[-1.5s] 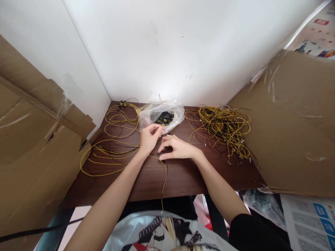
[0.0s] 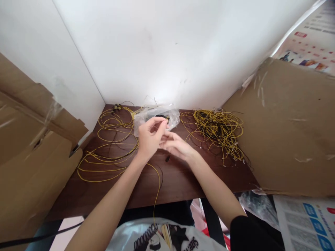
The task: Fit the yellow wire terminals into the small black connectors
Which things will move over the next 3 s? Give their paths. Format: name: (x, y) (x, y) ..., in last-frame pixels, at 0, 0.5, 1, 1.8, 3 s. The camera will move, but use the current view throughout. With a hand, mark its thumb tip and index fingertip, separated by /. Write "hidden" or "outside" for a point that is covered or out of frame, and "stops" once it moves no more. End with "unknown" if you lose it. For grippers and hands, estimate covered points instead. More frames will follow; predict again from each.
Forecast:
yellow and black wire with terminals: (151, 165) (155, 171) (154, 170) (151, 165) (153, 168)
left hand: (167, 123)/(168, 123) (190, 123)/(191, 124) (172, 123)/(172, 122) (148, 119)/(150, 119) (156, 141)/(162, 138)
right hand: (160, 145)/(158, 138) (163, 142)/(158, 145) (155, 152)/(154, 143) (174, 136)/(174, 132) (161, 136)/(162, 138)

